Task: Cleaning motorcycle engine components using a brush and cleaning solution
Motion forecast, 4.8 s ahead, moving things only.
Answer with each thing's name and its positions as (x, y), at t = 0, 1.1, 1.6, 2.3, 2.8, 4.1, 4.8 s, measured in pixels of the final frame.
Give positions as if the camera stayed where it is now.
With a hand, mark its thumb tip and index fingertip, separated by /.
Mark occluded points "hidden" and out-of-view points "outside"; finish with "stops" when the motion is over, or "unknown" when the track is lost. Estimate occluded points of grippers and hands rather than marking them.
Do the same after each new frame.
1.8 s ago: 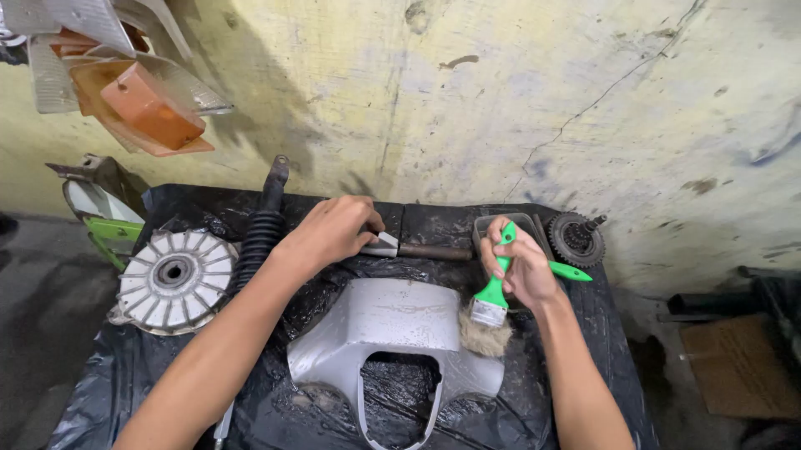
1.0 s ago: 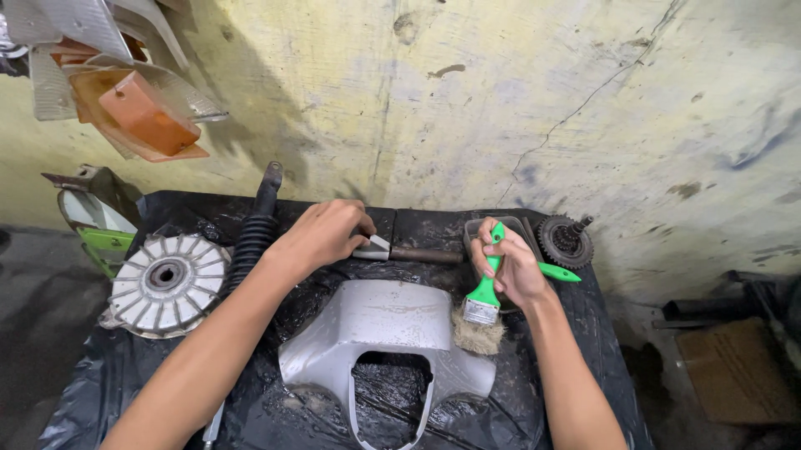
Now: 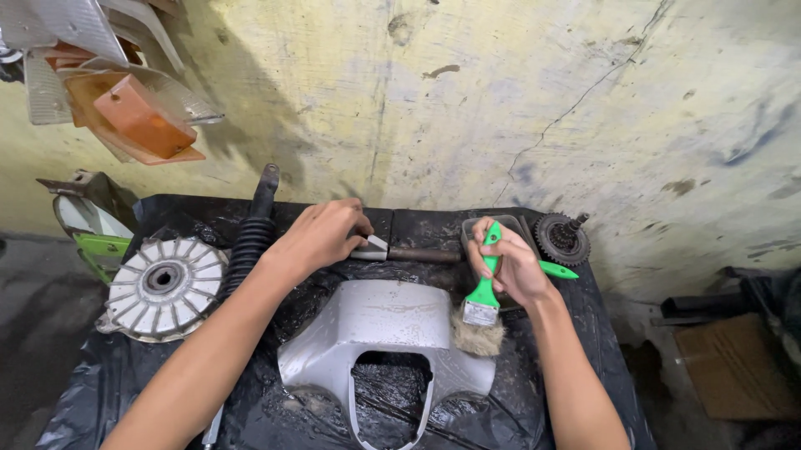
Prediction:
green-handled paintbrush: (483, 294) (417, 276) (414, 270) (420, 270) (421, 270) (422, 283) (431, 286)
black coil-spring shock absorber: (247, 259) (247, 259) (247, 259) (247, 259) (247, 259) (242, 312) (246, 315)
left hand: (363, 241)/(362, 236) (362, 240)/(364, 237) (361, 240)/(363, 236) (363, 246)/(363, 239) (365, 237)/(364, 232) (292, 209)/(298, 191) (305, 222)/(309, 204)
right hand: (483, 248)/(479, 235) (446, 252)/(455, 243) (442, 248)/(453, 248) (450, 247)/(462, 248) (449, 247)/(463, 247) (449, 253)/(458, 250) (459, 252)/(468, 249)

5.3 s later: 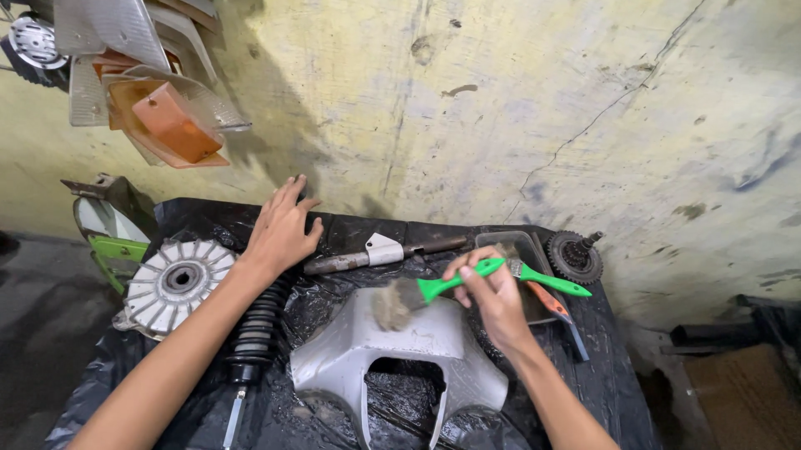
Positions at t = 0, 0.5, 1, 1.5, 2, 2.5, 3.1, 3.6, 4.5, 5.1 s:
green-handled paintbrush: (431, 289) (418, 285) (436, 291) (466, 292) (452, 287) (461, 292) (430, 291) (414, 298) (419, 300) (411, 292)
left hand: (318, 222)/(316, 204) (329, 225)/(333, 214) (328, 226)/(334, 216) (327, 226)/(331, 218) (322, 223)/(306, 180) (320, 221)/(309, 191) (343, 260)/(343, 253) (345, 257)/(342, 247) (351, 261)/(364, 223) (349, 258)/(352, 240)
right hand: (462, 269)/(470, 266) (449, 276)/(460, 271) (468, 269)/(476, 267) (494, 261)/(506, 263) (484, 263)/(493, 264) (493, 262)/(503, 263) (464, 272)/(470, 269) (448, 282)/(458, 276) (453, 282)/(461, 277) (446, 283)/(455, 272)

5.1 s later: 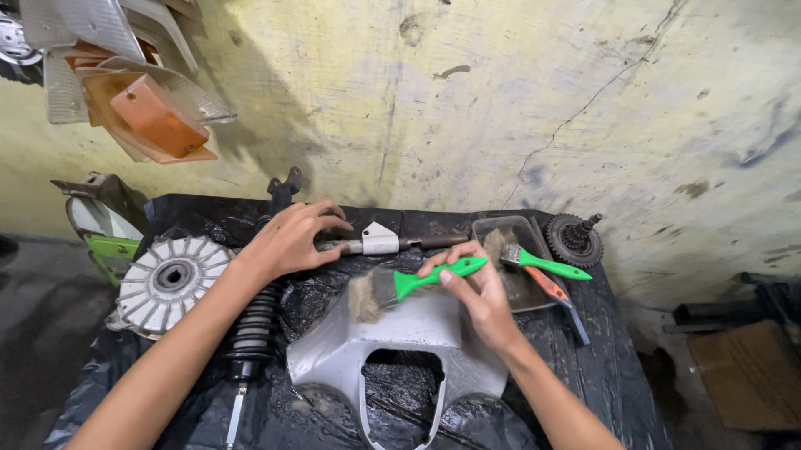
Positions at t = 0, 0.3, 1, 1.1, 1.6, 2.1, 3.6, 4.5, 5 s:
green-handled paintbrush: (405, 284) (464, 273) (437, 274) (400, 281) (477, 271) (437, 276) (416, 267) (424, 275) (498, 272)
right hand: (440, 273)/(449, 263) (496, 251)/(505, 245) (471, 257)/(481, 254) (433, 280)/(445, 272) (511, 250)/(522, 244) (474, 261)/(485, 260) (454, 266)/(466, 268) (461, 264)/(477, 256) (531, 246)/(544, 237)

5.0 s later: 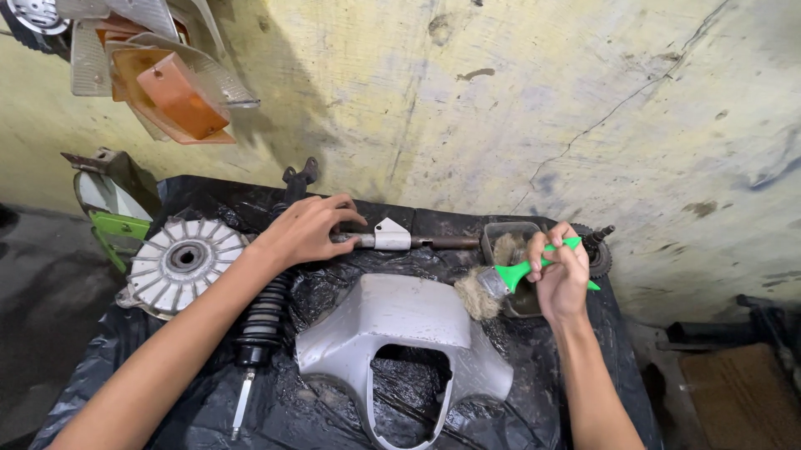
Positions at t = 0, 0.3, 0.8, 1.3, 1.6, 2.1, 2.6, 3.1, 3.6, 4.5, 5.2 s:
green-handled paintbrush: (511, 275) (455, 288) (488, 285) (509, 300) (506, 338) (504, 321) (509, 314) (531, 333) (522, 330) (523, 324) (516, 279)
right hand: (546, 252)/(560, 244) (491, 267)/(501, 256) (519, 259)/(528, 247) (532, 266)/(538, 252) (515, 302)/(519, 284) (521, 283)/(530, 270) (520, 272)/(527, 260) (522, 293)/(524, 278) (513, 283)/(514, 270) (512, 278)/(516, 267) (544, 244)/(551, 236)

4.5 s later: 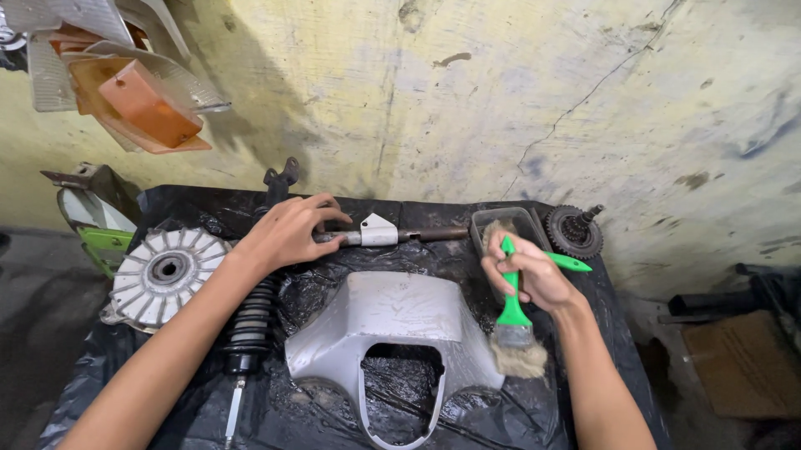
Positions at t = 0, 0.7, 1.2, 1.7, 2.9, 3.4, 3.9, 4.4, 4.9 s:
green-handled paintbrush: (513, 312) (504, 267) (513, 302) (485, 296) (453, 270) (414, 264) (403, 284) (390, 262) (382, 248)
right hand: (499, 266)/(503, 255) (530, 229)/(536, 222) (512, 254)/(517, 244) (502, 247)/(508, 241) (486, 242)/(493, 239) (452, 246)/(462, 244) (409, 233)/(422, 224) (403, 213)/(414, 208) (402, 208)/(414, 206)

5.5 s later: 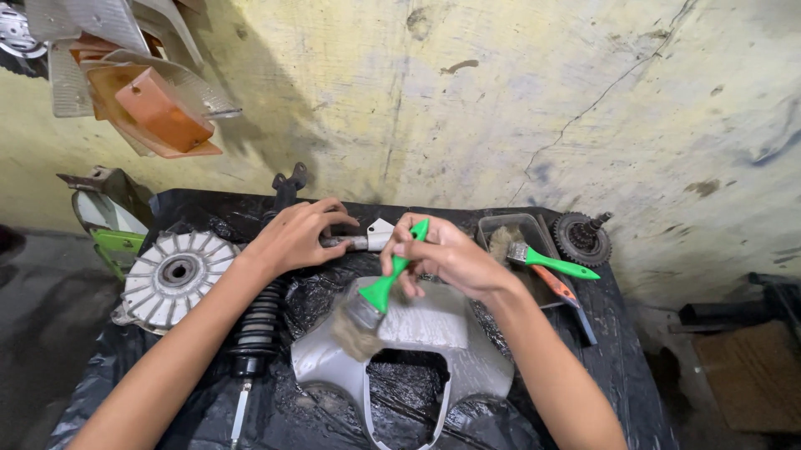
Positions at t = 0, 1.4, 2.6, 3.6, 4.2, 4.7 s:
green-handled paintbrush: (377, 294) (472, 274) (503, 357) (498, 377) (491, 278) (502, 269)
right hand: (393, 248)/(400, 246) (465, 225)/(475, 216) (490, 315)/(501, 306) (490, 344)/(498, 331) (513, 237)/(521, 233) (523, 230)/(532, 226)

